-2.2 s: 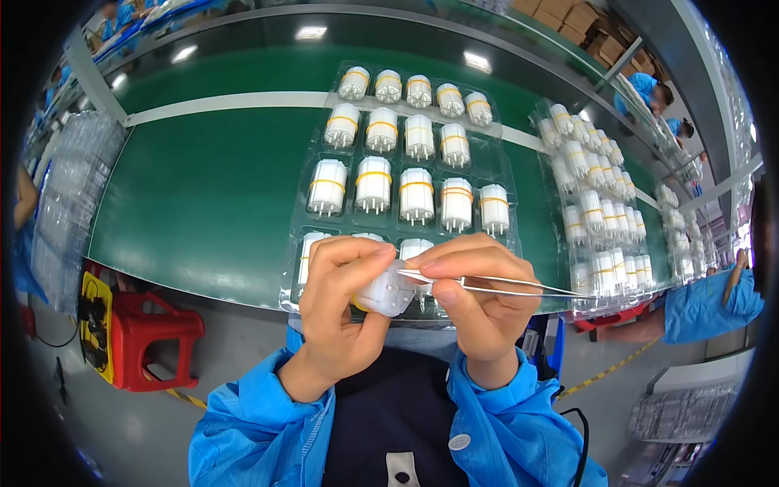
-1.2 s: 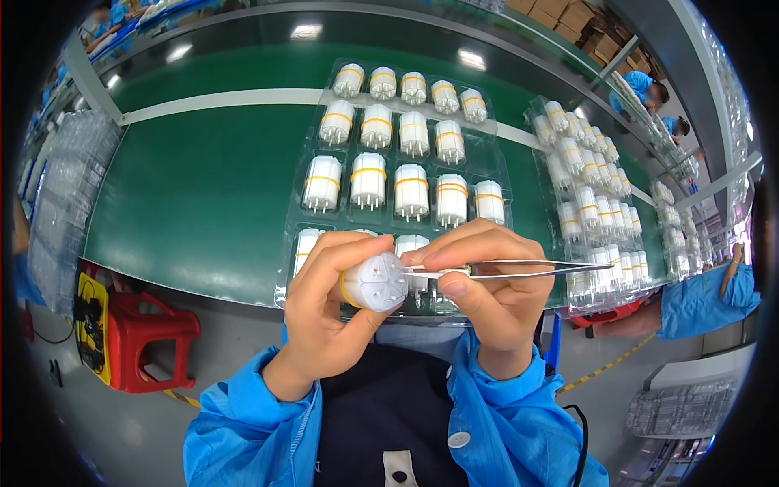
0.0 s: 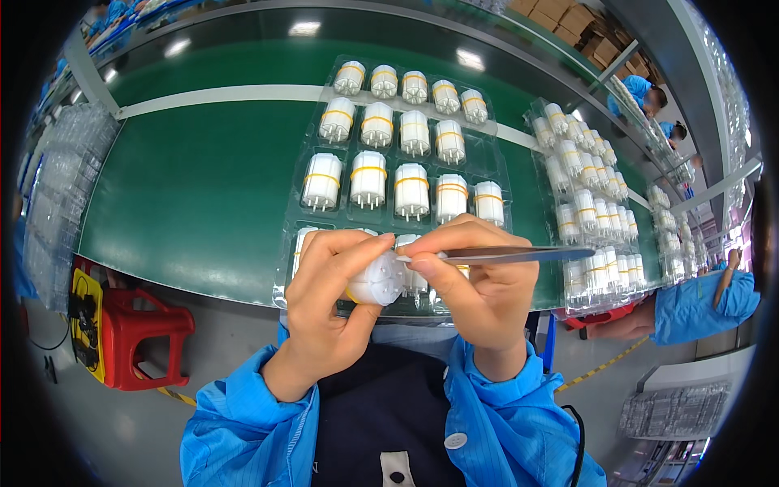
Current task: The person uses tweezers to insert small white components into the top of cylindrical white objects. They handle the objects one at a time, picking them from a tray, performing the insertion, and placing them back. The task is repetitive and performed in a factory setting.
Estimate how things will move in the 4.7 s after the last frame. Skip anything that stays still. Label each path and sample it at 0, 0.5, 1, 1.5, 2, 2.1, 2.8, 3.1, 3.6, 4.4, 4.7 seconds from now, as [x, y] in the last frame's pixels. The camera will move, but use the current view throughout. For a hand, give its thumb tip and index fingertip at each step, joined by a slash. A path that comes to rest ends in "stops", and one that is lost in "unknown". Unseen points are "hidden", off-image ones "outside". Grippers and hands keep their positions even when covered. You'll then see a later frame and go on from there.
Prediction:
metal tweezers with white tips: [499, 254] [496, 271] [495, 274] [497, 279] [495, 275] [495, 278] [493, 275] [490, 277] [478, 288] [485, 290] [486, 292]
white cylinder with yellow band: [376, 279] [365, 272] [367, 275] [368, 276] [365, 272] [364, 272] [362, 271] [363, 272] [348, 270] [365, 281] [363, 279]
left hand: [373, 291]/[386, 238] [379, 283]/[363, 228] [380, 284]/[369, 235] [382, 281]/[369, 237] [369, 276]/[365, 233] [367, 278]/[369, 231] [367, 274]/[360, 229] [367, 275]/[362, 232] [364, 264]/[336, 234] [369, 284]/[356, 250] [367, 281]/[353, 246]
right hand: [413, 262]/[413, 248] [428, 272]/[428, 248] [426, 272]/[424, 252] [421, 271]/[419, 258] [426, 276]/[421, 257] [423, 279]/[418, 260] [417, 274]/[411, 259] [411, 274]/[408, 259] [413, 289]/[408, 264] [418, 281]/[415, 258] [414, 280]/[412, 261]

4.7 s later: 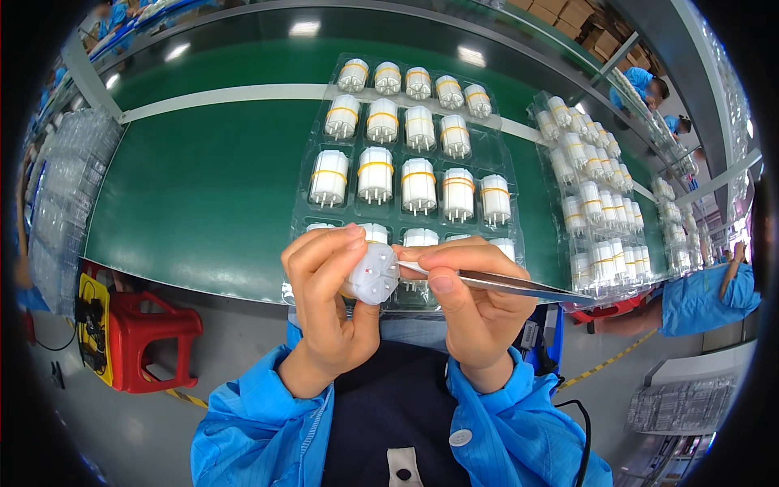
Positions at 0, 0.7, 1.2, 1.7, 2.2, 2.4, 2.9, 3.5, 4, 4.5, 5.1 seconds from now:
metal tweezers with white tips: [495, 282] [502, 270] [496, 272] [498, 266] [500, 260] [488, 283] [491, 287] [489, 283] [486, 290] [572, 246] [581, 258]
white cylinder with yellow band: [372, 273] [374, 268] [371, 267] [374, 268] [377, 268] [377, 263] [363, 257] [365, 258] [360, 258] [353, 252] [416, 252]
left hand: [376, 276]/[361, 240] [365, 278]/[366, 238] [362, 275]/[365, 238] [363, 276]/[367, 239] [365, 273]/[371, 238] [364, 271]/[373, 234] [373, 273]/[351, 226] [368, 272]/[357, 230] [369, 271]/[351, 229] [376, 281]/[340, 205] [417, 286]/[379, 206]
right hand: [423, 273]/[421, 253] [436, 273]/[432, 253] [425, 273]/[418, 255] [432, 270]/[421, 254] [433, 263]/[426, 249] [414, 267]/[410, 255] [412, 289]/[417, 257] [418, 280]/[417, 259] [409, 287]/[410, 268] [569, 241]/[544, 213] [574, 248]/[558, 225]

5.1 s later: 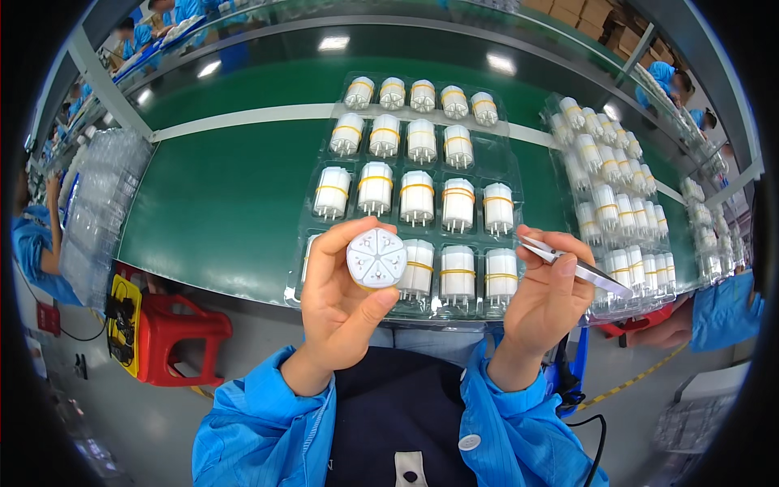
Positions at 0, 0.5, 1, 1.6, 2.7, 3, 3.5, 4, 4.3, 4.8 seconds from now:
metal tweezers with white tips: [577, 268] [569, 267] [566, 264] [588, 257] [582, 260] [580, 256] [578, 276] [599, 285] [525, 294] [502, 284]
white cylinder with yellow band: [376, 259] [388, 264] [392, 268] [465, 107] [494, 163] stops
white cylinder with yellow band: [359, 93] [359, 93] [359, 93] [359, 93] [359, 93] [364, 102] [354, 69] [371, 258] [402, 257] [391, 266]
clear plastic tray of white cylinders: [416, 186] [416, 186] [416, 186] [416, 186] [405, 191] [418, 204] [414, 190] stops
left hand: [393, 292]/[364, 217] [407, 300]/[375, 219] [412, 305]/[377, 225] [477, 124]/[465, 107] [348, 93]/[339, 80] [361, 98]/[352, 81] [365, 101]/[347, 56] [392, 283]/[379, 226] [417, 273]/[401, 225] [404, 275]/[397, 242]
right hand: [567, 258]/[551, 233] [553, 257]/[542, 236] [550, 257]/[536, 234] [569, 235]/[566, 229] [555, 241]/[553, 232] [557, 236]/[553, 230] [560, 259]/[555, 250] [591, 269]/[581, 247] [474, 296]/[484, 260] [442, 285]/[443, 261]

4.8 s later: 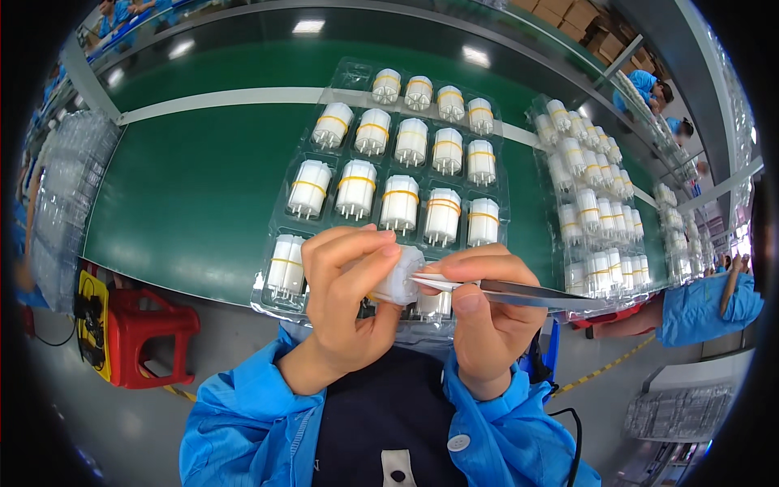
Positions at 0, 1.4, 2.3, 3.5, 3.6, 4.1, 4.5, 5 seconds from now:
metal tweezers with white tips: [509, 292] [518, 297] [507, 293] [499, 303] [499, 303] [494, 301] [508, 295] [504, 304]
white cylinder with yellow band: [396, 274] [391, 287] [386, 290] [384, 306] [383, 306] [384, 304] [383, 308] [374, 285]
left hand: [396, 277]/[399, 246] [389, 299]/[396, 256] [397, 308]/[393, 259] [400, 345]/[412, 267] [399, 346]/[413, 266] [402, 345]/[412, 267] [402, 346]/[412, 269] [390, 312]/[398, 246]
right hand: [448, 293]/[448, 267] [444, 292]/[449, 271] [433, 286]/[434, 271] [420, 307]/[419, 287] [420, 306]/[420, 287] [421, 297]/[417, 285] [425, 300]/[423, 290] [430, 306]/[433, 284]

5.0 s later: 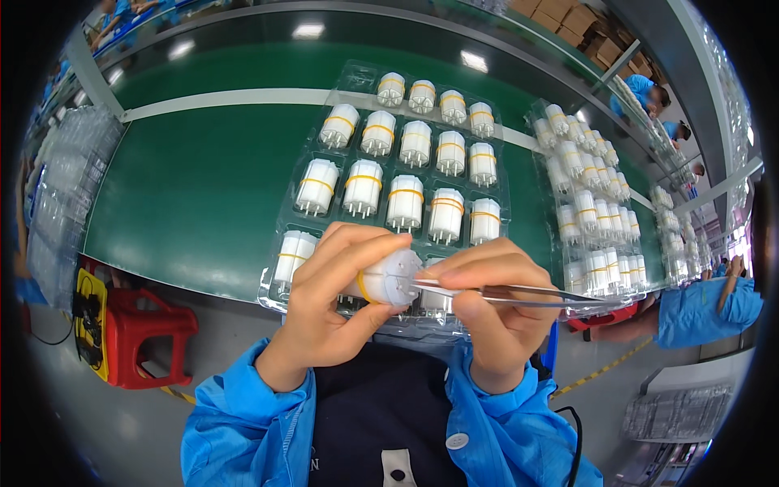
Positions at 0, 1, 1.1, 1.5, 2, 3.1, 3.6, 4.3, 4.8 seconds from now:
metal tweezers with white tips: [511, 293] [504, 292] [503, 292] [502, 285] [487, 297] [504, 269] [502, 270] [500, 260] [500, 262]
white cylinder with yellow band: [387, 276] [384, 271] stops
left hand: [398, 306]/[408, 241] [397, 297]/[401, 232] stops
right hand: [441, 296]/[444, 274] [427, 285]/[427, 271] [427, 285]/[429, 270] [427, 280]/[428, 264] [418, 284]/[418, 266] [430, 279]/[426, 263] [429, 277]/[426, 260] [436, 273]/[428, 259] [432, 277]/[426, 266]

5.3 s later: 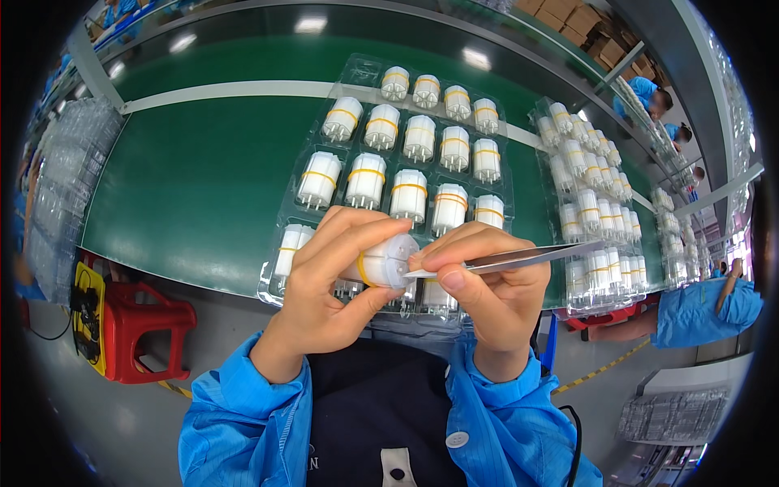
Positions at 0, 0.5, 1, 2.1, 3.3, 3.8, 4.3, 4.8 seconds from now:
metal tweezers with white tips: [506, 261] [508, 261] [507, 280] [490, 322] [509, 291] stops
white cylinder with yellow band: [386, 262] [387, 262] [381, 259] [374, 250] [392, 276] stops
left hand: [395, 291]/[405, 226] [397, 293]/[407, 229] [398, 296]/[406, 222] [390, 284]/[395, 217] [388, 294]/[397, 238] [401, 301]/[401, 244] stops
right hand: [435, 274]/[430, 261] [428, 276]/[426, 266] [433, 285]/[428, 266] [408, 295]/[411, 273] [441, 284]/[447, 260] [438, 287]/[446, 263] [439, 287]/[447, 264] [443, 282]/[448, 264]

